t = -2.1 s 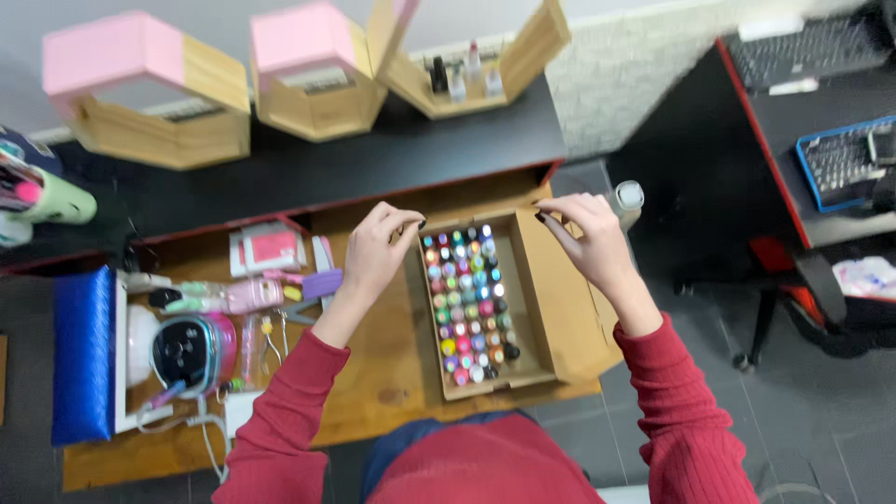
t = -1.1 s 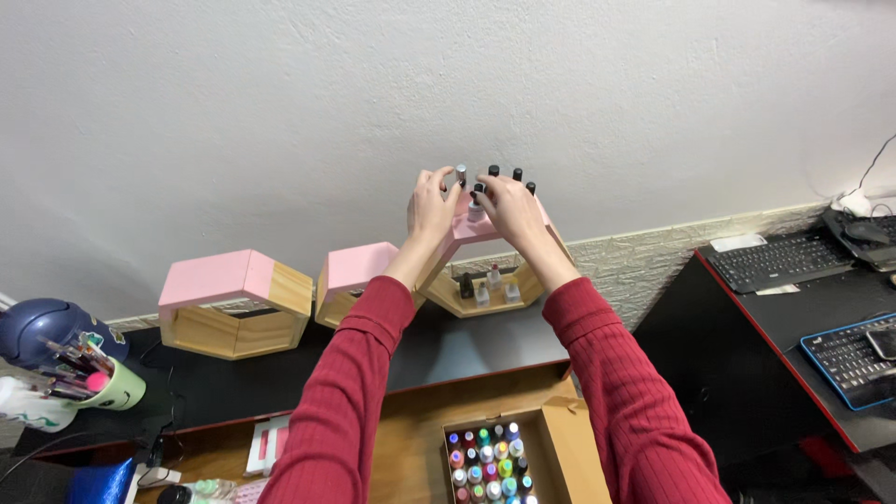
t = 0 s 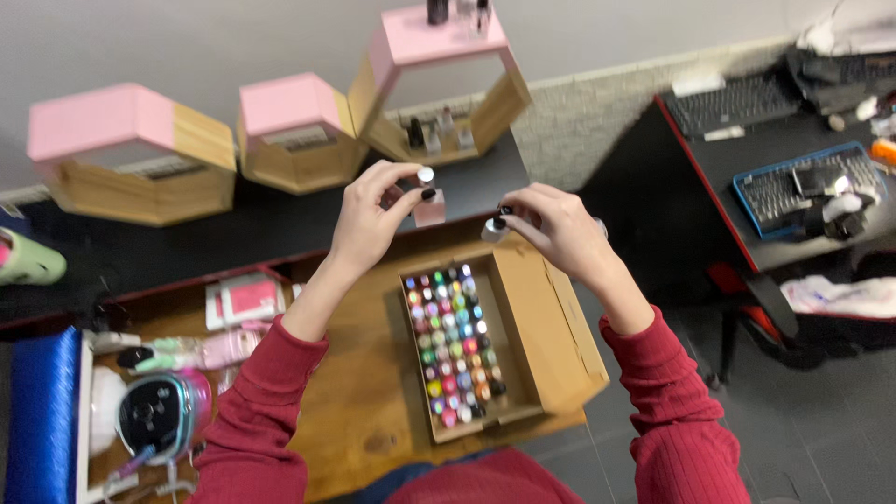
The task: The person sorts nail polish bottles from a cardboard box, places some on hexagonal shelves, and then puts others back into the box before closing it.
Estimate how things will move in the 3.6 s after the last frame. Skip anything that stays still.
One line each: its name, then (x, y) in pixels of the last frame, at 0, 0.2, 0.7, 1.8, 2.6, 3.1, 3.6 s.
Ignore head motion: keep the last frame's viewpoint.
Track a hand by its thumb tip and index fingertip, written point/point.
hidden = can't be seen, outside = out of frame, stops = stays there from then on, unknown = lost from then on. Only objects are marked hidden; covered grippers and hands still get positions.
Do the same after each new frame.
pink nail polish bottle with silver cap: (428, 199) (445, 272) (461, 370) (486, 395) (512, 402) (511, 408) (510, 412)
short white nail polish bottle with black cap: (496, 225) (508, 300) (505, 391) (493, 407) stops
left hand: (426, 190)/(425, 172) (442, 268)/(443, 250) (453, 372)/(456, 354) (481, 402)/(485, 385) (509, 409)/(514, 397) (508, 415)/(511, 405) (504, 412)/(502, 409)
right hand: (507, 219)/(502, 205) (516, 300)/(513, 289) (513, 396)/(513, 387) (517, 398)/(514, 390) (558, 410)/(553, 399) stops

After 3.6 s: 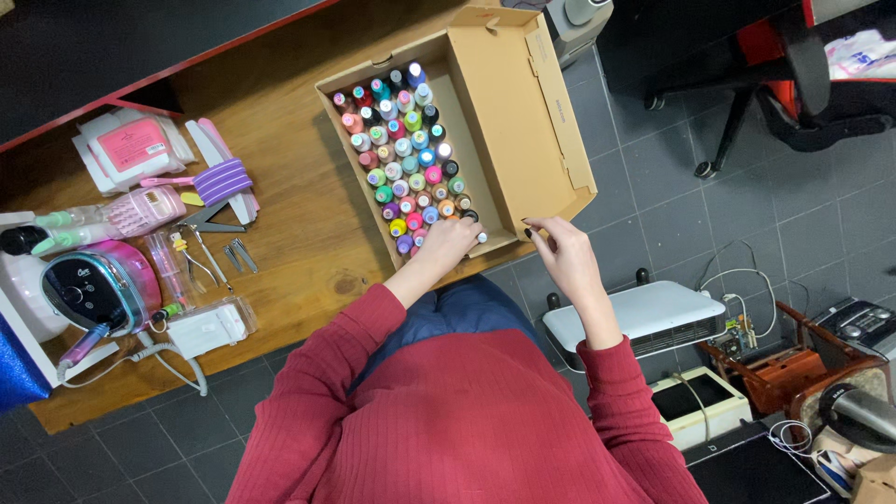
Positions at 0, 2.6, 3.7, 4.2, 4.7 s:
small black nail polish bottle: hidden outside (500, 211) (504, 224) (503, 222)
left hand: (476, 238)/(474, 235) (331, 253)/(329, 246) (359, 262)/(362, 259) (360, 266)/(366, 264) (362, 269)/(367, 265)
right hand: (533, 235)/(527, 222) outside (514, 214)/(510, 205) (517, 233)/(513, 222) (516, 224)/(514, 220)

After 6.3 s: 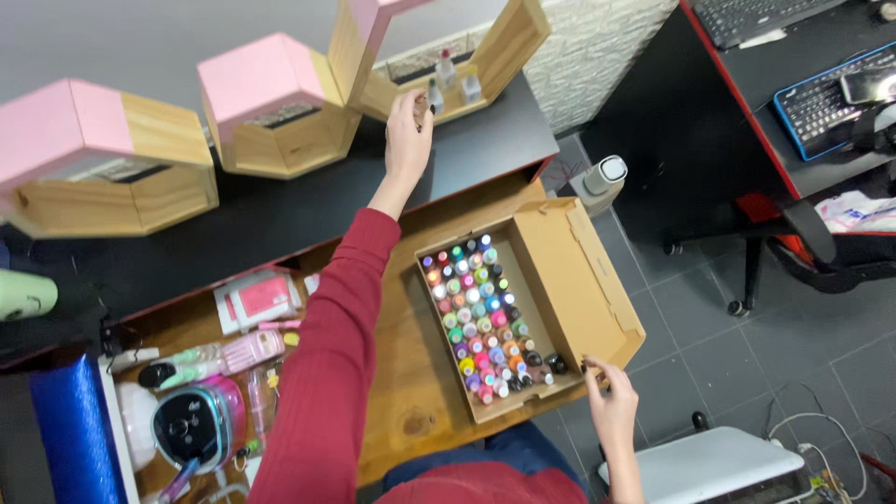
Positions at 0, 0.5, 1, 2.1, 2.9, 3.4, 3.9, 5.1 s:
small clear bottle with green cap: (434, 95) (434, 114) (518, 286) (541, 357) stops
small clear bottle with yellow cap: (470, 85) (470, 85) (470, 85) (470, 85) (470, 85) (453, 93) (464, 108) (534, 334)
left hand: (426, 112)/(426, 94) (426, 103)/(427, 96) (500, 283)/(511, 275) (541, 360)/(545, 353) (465, 170)/(473, 162) (461, 94)/(452, 78) (464, 110)/(461, 97) (526, 333)/(535, 327)

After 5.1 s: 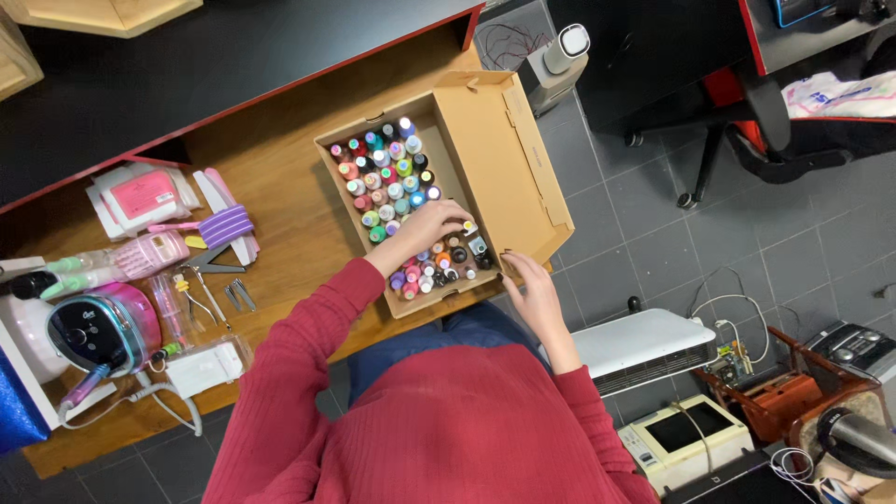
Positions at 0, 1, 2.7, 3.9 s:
small clear bottle with red cap: hidden hidden outside (467, 214)
left hand: (463, 229)/(471, 222) (454, 218)/(462, 203) outside (459, 214)/(468, 207)

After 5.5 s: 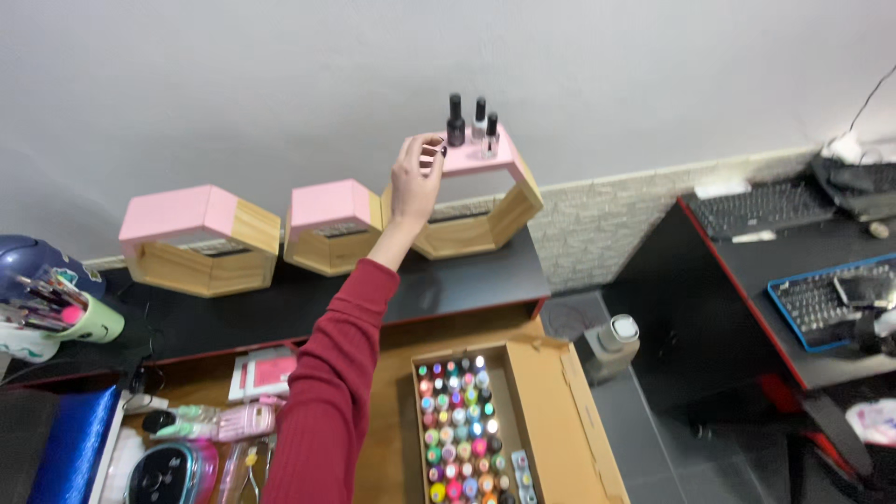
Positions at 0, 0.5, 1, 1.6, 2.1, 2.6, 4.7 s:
tall black nail polish bottle: (455, 122) (453, 126) (465, 187) (508, 369) (508, 433) (513, 443) (513, 446)
clear nail polish bottle with black cap: (490, 136) (490, 136) (490, 136) hidden hidden hidden (499, 203)
left hand: (440, 154)/(440, 141) (454, 121)/(451, 96) (463, 185)/(462, 160) (506, 371)/(511, 352) (507, 436)/(507, 423) (511, 450)/(514, 427) (498, 197)/(501, 188)

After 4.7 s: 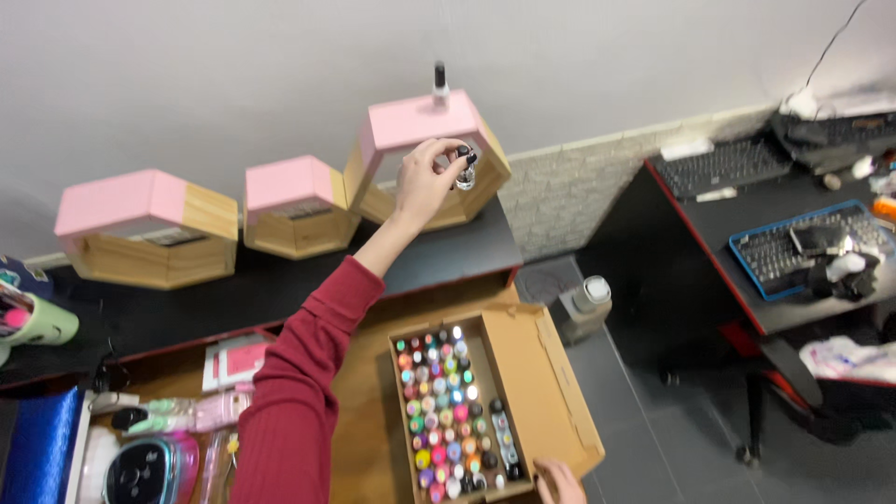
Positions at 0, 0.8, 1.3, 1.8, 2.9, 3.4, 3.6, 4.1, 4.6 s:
clear nail polish bottle with black cap: (465, 168) (485, 376) (486, 389) (488, 395) hidden hidden hidden hidden (491, 396)
white nail polish bottle with black cap: (440, 85) (440, 85) (440, 85) (440, 85) (440, 85) (436, 93) (445, 102) (469, 251) (478, 358)
left hand: (464, 161)/(467, 152) (485, 379)/(490, 365) (483, 393)/(491, 383) (482, 396)/(492, 383) (430, 95)/(418, 85) (439, 86)/(436, 76) (446, 95)/(443, 82) (463, 246)/(468, 237) (478, 363)/(478, 351)

